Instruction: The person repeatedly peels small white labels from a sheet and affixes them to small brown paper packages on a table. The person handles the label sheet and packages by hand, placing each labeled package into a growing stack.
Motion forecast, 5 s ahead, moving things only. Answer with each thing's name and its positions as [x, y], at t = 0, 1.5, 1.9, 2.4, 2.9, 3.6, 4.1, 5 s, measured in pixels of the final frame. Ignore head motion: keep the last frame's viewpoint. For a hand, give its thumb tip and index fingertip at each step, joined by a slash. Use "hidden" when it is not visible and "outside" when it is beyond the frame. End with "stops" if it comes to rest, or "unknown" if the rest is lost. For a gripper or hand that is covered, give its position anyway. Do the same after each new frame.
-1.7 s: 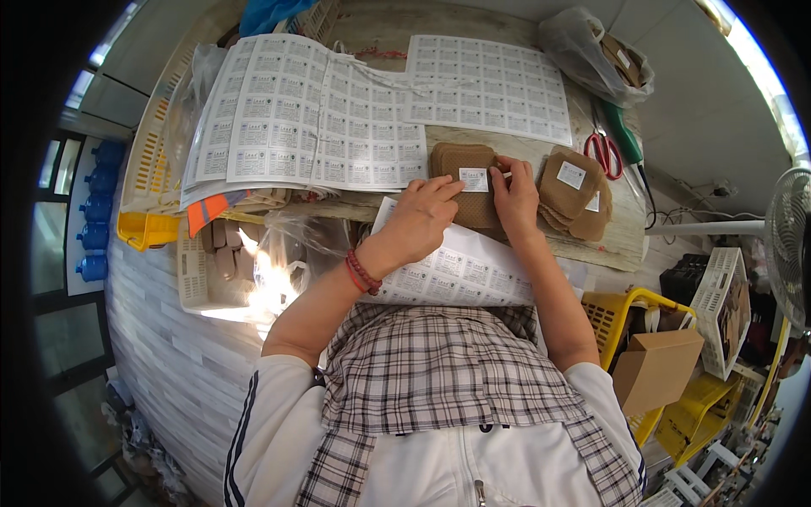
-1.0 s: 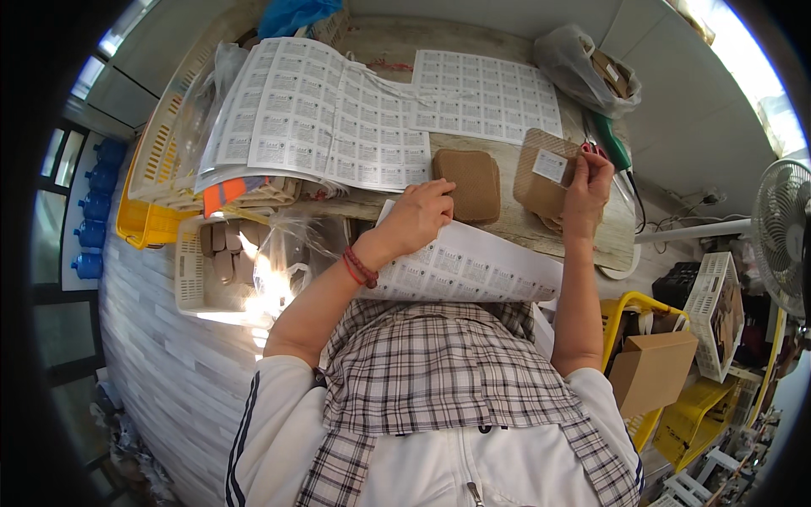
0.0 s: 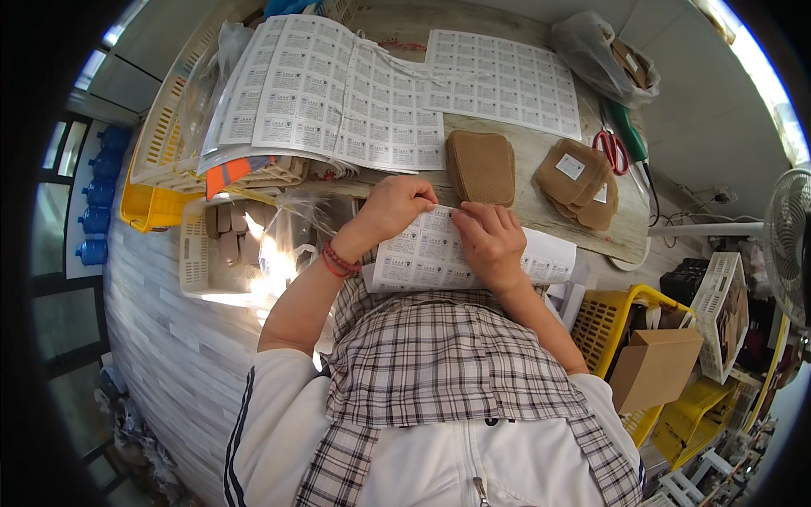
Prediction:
white printed label sheet: [456, 256] [474, 245] [474, 244] [474, 244] [470, 249] [470, 250] [474, 246] [458, 258]
flat brown package: [483, 167] [483, 167] [483, 167] [483, 167] [483, 167] [485, 169] [571, 168] [570, 171]
small white label: hidden [485, 164] [483, 164] [484, 161] [480, 164] [485, 162] [574, 162] [574, 167]
left hand: [430, 205]/[428, 202] [458, 196]/[457, 193] [458, 197]/[457, 193] [457, 194]/[456, 195] [452, 197]/[456, 195] [455, 197]/[451, 197] [451, 193]/[448, 192] [416, 203]/[420, 204]
right hand: [464, 222]/[460, 214] [497, 154]/[499, 157] [495, 154]/[497, 157] [495, 154]/[498, 153] [494, 157]/[497, 146] [504, 151]/[508, 147] [584, 159]/[600, 144] [438, 222]/[433, 210]

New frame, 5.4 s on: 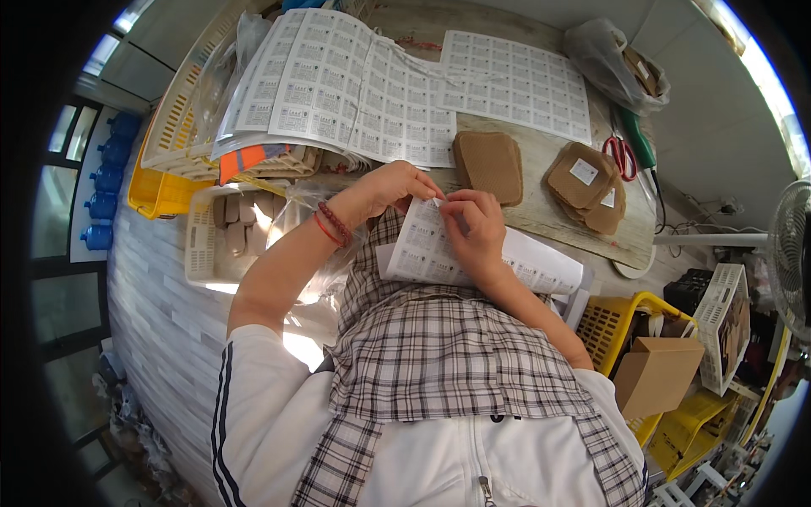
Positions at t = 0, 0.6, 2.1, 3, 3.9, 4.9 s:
white printed label sheet: [464, 256] [473, 254] [479, 245] [475, 249] [477, 243] [464, 250]
flat brown package: [489, 166] [489, 166] [489, 166] [489, 166] [505, 161] [583, 166]
small white label: hidden [434, 215] [492, 163] [489, 163] [511, 155] [586, 162]
left hand: [435, 194]/[441, 198] [442, 209]/[436, 210] [458, 193]/[459, 189] [451, 199]/[450, 197] [453, 189]/[449, 190] [383, 202]/[382, 201]
right hand: [448, 213]/[449, 208] [448, 227]/[446, 225] [502, 155]/[504, 153] [504, 158]/[508, 139] [532, 152]/[538, 149] [545, 269]/[553, 241]

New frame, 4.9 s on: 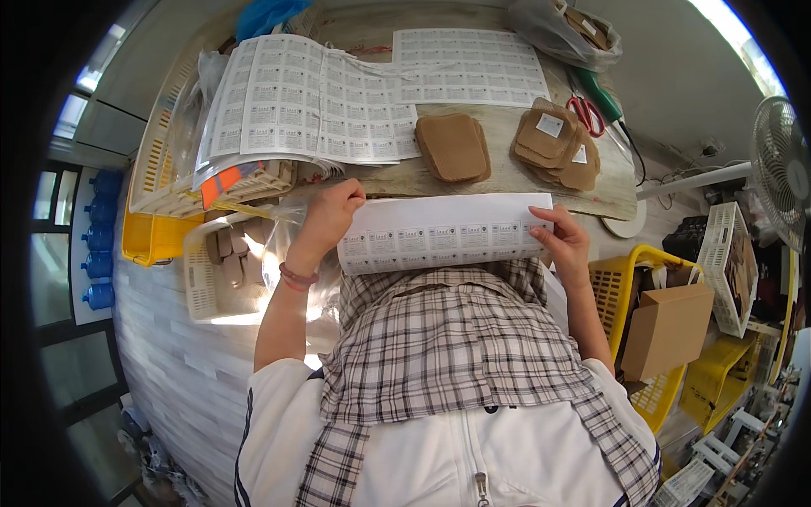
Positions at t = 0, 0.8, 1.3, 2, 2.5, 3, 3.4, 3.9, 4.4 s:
white printed label sheet: [446, 232] [430, 237] [419, 239] [400, 243] [394, 241] [391, 239] [392, 240] [379, 220] [378, 218]
small white label: hidden hidden hidden hidden hidden [472, 218] [473, 215] [465, 146] [457, 146]
left hand: [360, 202]/[359, 202] [346, 256]/[346, 239] [331, 250]/[335, 244] [456, 228]/[455, 227] [451, 219]/[450, 218] [449, 213]/[448, 213] [450, 214]/[447, 215] [448, 194]/[444, 193] [448, 193]/[443, 193]
right hand: [530, 235]/[531, 206] [516, 236]/[514, 212] [512, 235]/[519, 222] [480, 229]/[485, 224] [490, 217]/[491, 211] [490, 215]/[491, 209] [490, 222]/[490, 220] [476, 136]/[477, 136] [465, 135]/[467, 135]

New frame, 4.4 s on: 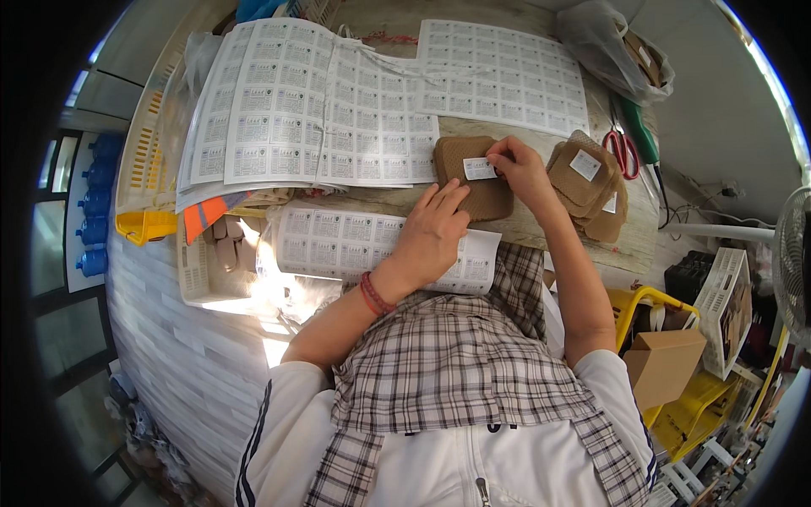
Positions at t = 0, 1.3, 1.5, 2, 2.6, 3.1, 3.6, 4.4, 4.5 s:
right hand: [490, 157]/[491, 157] [501, 144]/[493, 134] [493, 150]/[492, 136] [492, 173]/[500, 153] [490, 159]/[493, 138] [485, 161]/[491, 141] [483, 163]/[488, 138] [494, 155]/[497, 152] [490, 162]/[494, 160]

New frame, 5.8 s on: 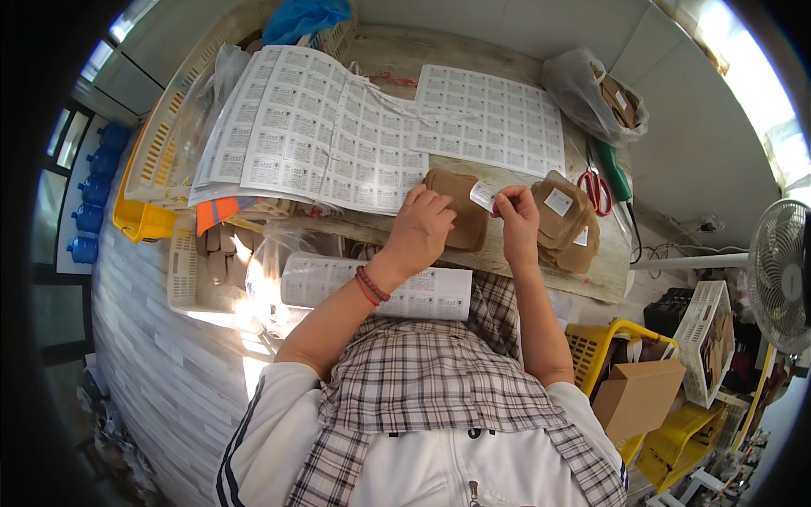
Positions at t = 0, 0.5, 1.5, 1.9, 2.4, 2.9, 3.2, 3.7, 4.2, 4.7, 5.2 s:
white printed label sheet: [376, 285] [376, 285] [376, 285] [376, 285] [376, 285] [376, 285] [376, 285] [378, 292] [379, 286] [389, 269] [389, 265]
flat brown package: [457, 210] [457, 210] [457, 210] [457, 210] [456, 208] [532, 201] [543, 215] stops
small white label: [483, 195] [460, 201] [457, 205] [459, 203] [459, 203] [537, 197] [543, 211] stops
small white label: hidden hidden hidden hidden hidden hidden hidden [431, 275] [439, 270] [468, 204] [458, 200]
left hand: [448, 227]/[454, 210] [446, 233]/[451, 220] [442, 232]/[451, 210] [445, 232]/[453, 211] [444, 230]/[454, 208] [446, 227]/[446, 191] [444, 222]/[444, 188] [408, 274]/[410, 264] [416, 266]/[419, 258] [432, 248]/[431, 245] [436, 247]/[434, 246]
right hand: [498, 195]/[500, 196] [473, 197]/[477, 198] [472, 199]/[481, 182] [477, 198]/[481, 192] [480, 197]/[483, 198] [560, 196]/[567, 183] [455, 266]/[466, 253] [448, 273]/[449, 267] [454, 278]/[457, 277] [482, 193]/[483, 196] [470, 190]/[472, 192]

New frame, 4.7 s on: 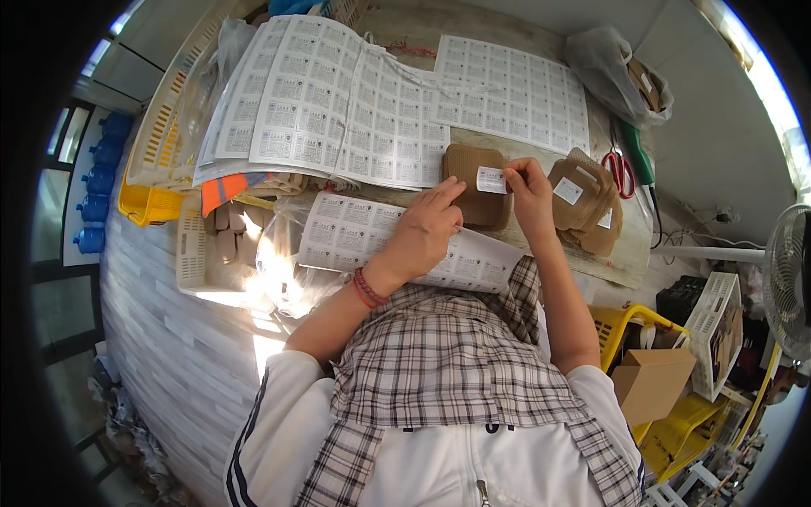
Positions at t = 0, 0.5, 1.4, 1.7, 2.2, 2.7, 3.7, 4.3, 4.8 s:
white printed label sheet: [408, 246] [407, 242] [407, 242] [407, 242] [407, 242] [407, 242] [406, 264] [413, 266] [414, 266]
flat brown package: [478, 185] [478, 185] [478, 185] [478, 185] [476, 186] [477, 183] [576, 192] stops
small white label: [492, 180] [479, 176] [477, 178] [474, 178] [479, 176] [484, 172] [577, 184] stops
left hand: [454, 225]/[453, 222] [457, 223]/[455, 223] [455, 224]/[454, 224] [455, 226]/[454, 225] [454, 226]/[451, 226] [452, 225]/[449, 223] [449, 247]/[448, 240] [436, 243]/[437, 235] [434, 239]/[435, 235]
right hand: [506, 169]/[507, 172] [492, 166]/[494, 167] [490, 168]/[493, 166] [492, 170]/[497, 155] [495, 164]/[505, 150] [492, 177]/[515, 142] [467, 201]/[472, 176] [475, 252]/[477, 245] [467, 259]/[472, 257]

